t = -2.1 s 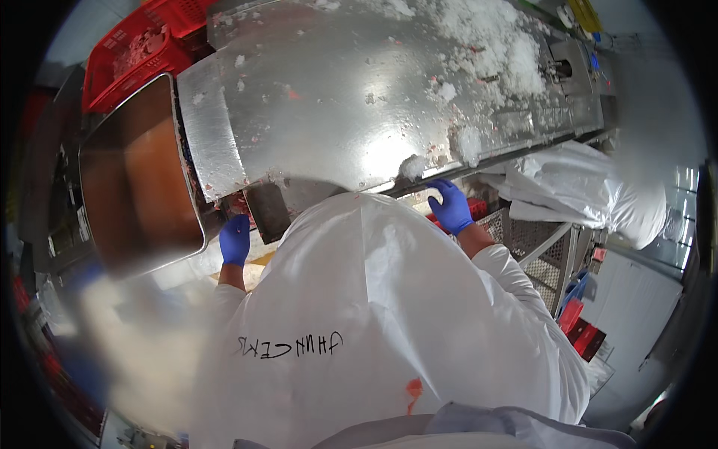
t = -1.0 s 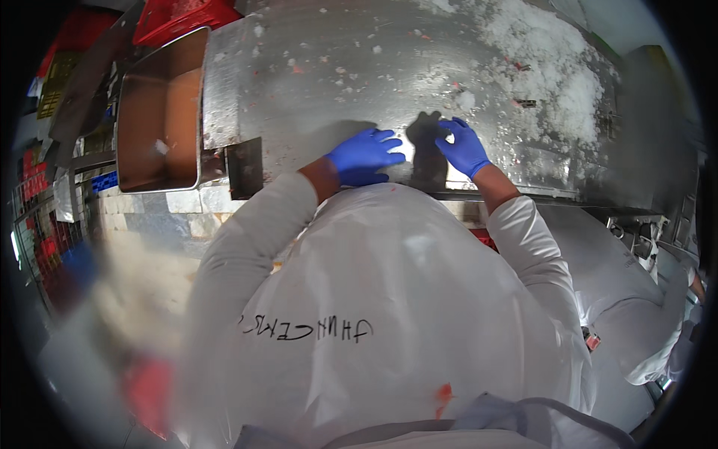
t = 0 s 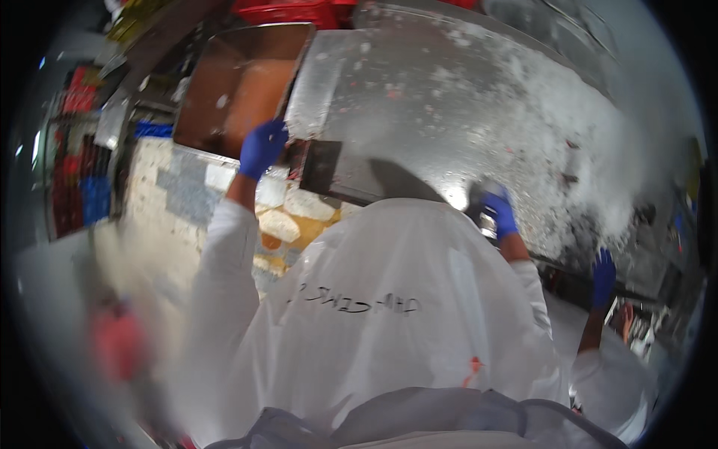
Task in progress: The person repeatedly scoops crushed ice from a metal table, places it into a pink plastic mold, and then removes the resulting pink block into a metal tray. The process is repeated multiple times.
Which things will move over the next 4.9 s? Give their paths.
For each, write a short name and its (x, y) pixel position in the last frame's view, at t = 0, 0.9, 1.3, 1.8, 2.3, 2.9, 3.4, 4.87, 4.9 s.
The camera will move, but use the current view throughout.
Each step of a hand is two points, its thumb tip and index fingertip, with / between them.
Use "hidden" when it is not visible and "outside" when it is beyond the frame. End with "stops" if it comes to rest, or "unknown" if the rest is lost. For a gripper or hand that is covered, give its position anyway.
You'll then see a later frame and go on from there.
clump of crushed ice: hidden hidden hidden (577, 182) (547, 212) hidden hidden hidden hidden
left hand: (287, 133)/(283, 125) (334, 175)/(341, 165) (337, 185)/(338, 170) (325, 192)/(321, 176) (333, 190)/(336, 173) (342, 189)/(340, 171) (341, 186)/(340, 167) (338, 172)/(340, 156) (338, 172)/(340, 156)
right hand: (488, 195)/(481, 186) (475, 251)/(490, 232) (521, 212)/(542, 205) (573, 190)/(587, 181) (539, 220)/(556, 217) (473, 258)/(486, 235) (469, 253)/(489, 236) (466, 247)/(480, 230) (466, 247)/(480, 230)

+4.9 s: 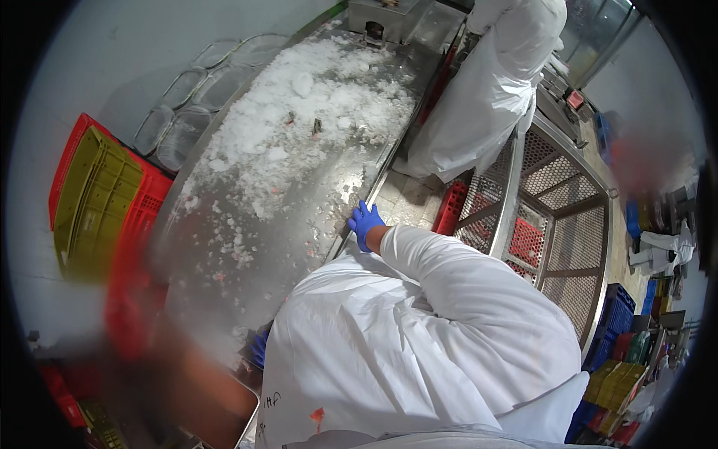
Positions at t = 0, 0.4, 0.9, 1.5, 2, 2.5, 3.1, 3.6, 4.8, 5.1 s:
left hand: (279, 334)/(267, 328) (280, 336)/(266, 329) (285, 340)/(269, 333) (244, 288)/(219, 269) (262, 268)/(241, 251) (263, 288)/(243, 274) (291, 335)/(273, 331) (293, 340)/(273, 335) (208, 294)/(190, 300) (280, 186)/(269, 174)
right hand: (364, 239)/(353, 222) (365, 237)/(353, 217) (366, 234)/(354, 217) (262, 251)/(255, 240) (226, 287)/(226, 283) (246, 287)/(244, 281) (348, 239)/(342, 233) (325, 181)/(323, 165) (369, 160)/(367, 161) (337, 153)/(337, 159)

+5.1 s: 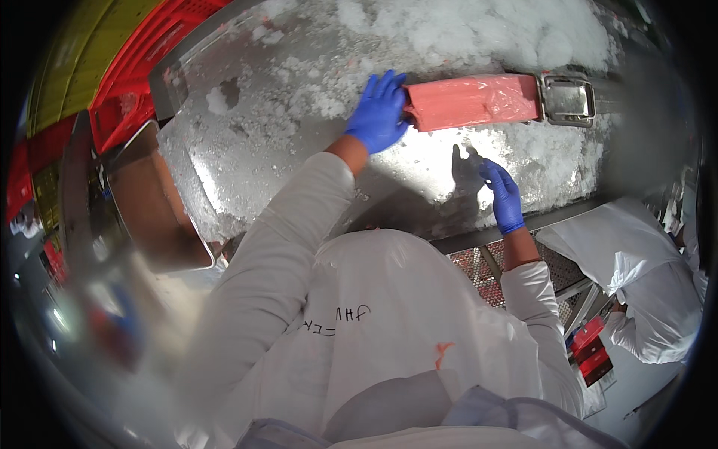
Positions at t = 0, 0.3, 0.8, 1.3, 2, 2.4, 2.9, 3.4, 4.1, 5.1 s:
pink meat block: (472, 101) (472, 101) (482, 112) (454, 123) (278, 184) (256, 209) (269, 203) (171, 270) (196, 251) (158, 293)
clear plastic sleeve: (486, 100) (486, 100) (487, 107) (469, 116) (293, 174) (277, 190) (301, 177) (191, 249) (204, 238) (186, 287)
left hand: (404, 118)/(407, 89) (231, 115)/(222, 106) (472, 107)/(456, 98) (422, 133)/(422, 132) (274, 199)/(242, 161) (262, 210)/(231, 175) (278, 211)/(248, 170) (222, 231)/(212, 221) (215, 227)/(212, 223) (184, 359)/(173, 363)
right hand: (494, 171)/(485, 163) (499, 181)/(493, 172) (463, 113)/(454, 105) (418, 144)/(396, 130) (389, 132)/(399, 110) (377, 180)/(391, 168) (429, 187)/(425, 183) (229, 251)/(218, 235) (430, 219)/(425, 212) (237, 272)/(201, 232)

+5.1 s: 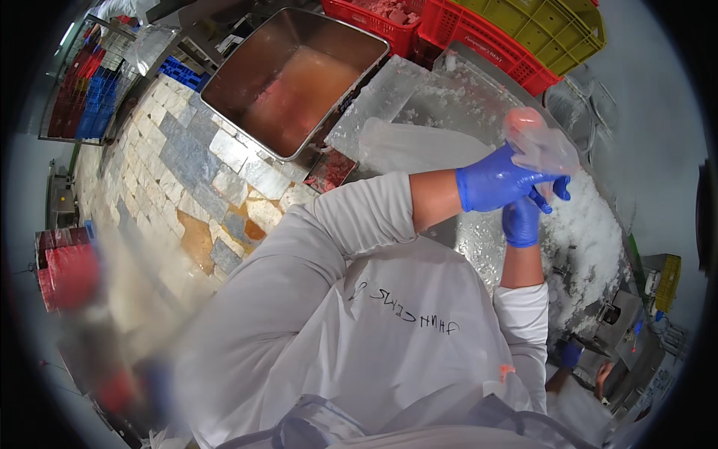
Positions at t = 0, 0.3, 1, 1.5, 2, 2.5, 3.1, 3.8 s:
pink meat block: hidden hidden (596, 284) (596, 284) (596, 284) (596, 284) (596, 284) (563, 246)
clear plastic sleeve: (477, 149) (516, 162) (466, 213) (460, 192) (480, 226) (483, 244) hidden hidden
left hand: (550, 176)/(568, 172) (495, 152)/(502, 119) (442, 252)/(445, 257) (411, 203)/(440, 208) (485, 227)/(484, 226) (474, 238)/(488, 221) (551, 250)/(550, 243) (561, 245)/(551, 239)
right hand: (511, 187)/(526, 156) (535, 201)/(542, 198) (488, 237)/(492, 228) (473, 256)/(481, 245) (465, 250)/(483, 216) (480, 268)/(480, 254) (647, 240)/(648, 232) (554, 252)/(550, 245)

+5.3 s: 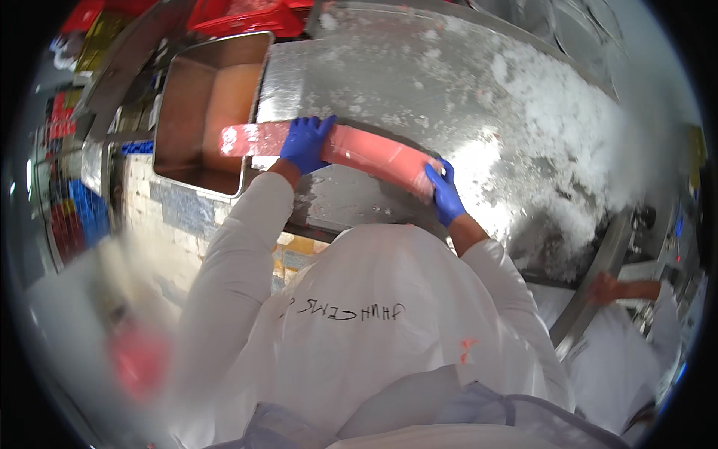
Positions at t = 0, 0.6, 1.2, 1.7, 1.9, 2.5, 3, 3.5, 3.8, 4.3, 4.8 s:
pink meat block: (337, 145) (337, 160) (219, 161) (219, 172) (190, 177) (190, 177) (190, 177) hidden hidden hidden hidden
clear plastic sleeve: (346, 146) (370, 157) (243, 156) (244, 163) (229, 165) (357, 219) (399, 253) (386, 251) (335, 285) (397, 242) (433, 260)
small square metal cap: hidden hidden (397, 155) outside hidden hidden hidden hidden hidden hidden hidden
left hand: (330, 157)/(332, 117) (355, 163)/(362, 134) (268, 150)/(267, 153) (270, 151)/(270, 150) (301, 151)/(309, 134) (352, 175)/(366, 153) (337, 308)/(338, 299) (322, 230)/(310, 214) (312, 292)/(330, 205) (397, 257)/(406, 228) (414, 228)/(428, 207)
right hand: (428, 166)/(437, 159) (475, 208)/(473, 189) (396, 170)/(390, 161) (441, 65)/(413, 34) (368, 173)/(374, 110) (396, 213)/(403, 204) (521, 183)/(518, 180) (485, 220)/(486, 206) (379, 276)/(378, 238) (396, 233)/(408, 201) (425, 280)/(423, 244)

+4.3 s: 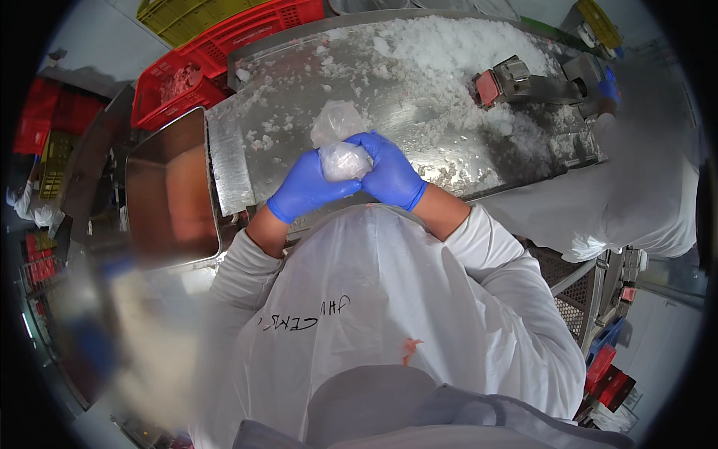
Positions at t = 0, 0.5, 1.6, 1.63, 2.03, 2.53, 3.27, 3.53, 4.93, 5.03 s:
pink meat block: (487, 89) (487, 89) (463, 92) (463, 91) (471, 95) (455, 87) (301, 144) (284, 156) (157, 236) (157, 236)
clear plastic sleeve: (342, 152) (377, 162) hidden hidden hidden hidden hidden hidden hidden hidden
clear plastic sleeve: hidden hidden (470, 94) (470, 94) (473, 99) (461, 98) (308, 156) (302, 163) (366, 50) (373, 30)
left hand: (356, 180)/(354, 161) (367, 173)/(368, 151) (450, 87)/(437, 88) (453, 85)/(441, 87) (464, 103)/(458, 110) (430, 104)/(429, 110) (283, 179)/(270, 149) (277, 179)/(265, 154) (257, 144)/(247, 126) (266, 107)/(250, 86)
right hand: (350, 174)/(345, 144) (386, 180)/(370, 159) (455, 109)/(451, 111) (457, 107)/(454, 108) (462, 111)/(452, 106) (430, 114)/(420, 113) (377, 132)/(386, 127) (393, 148)/(388, 148) (461, 5)/outside outside

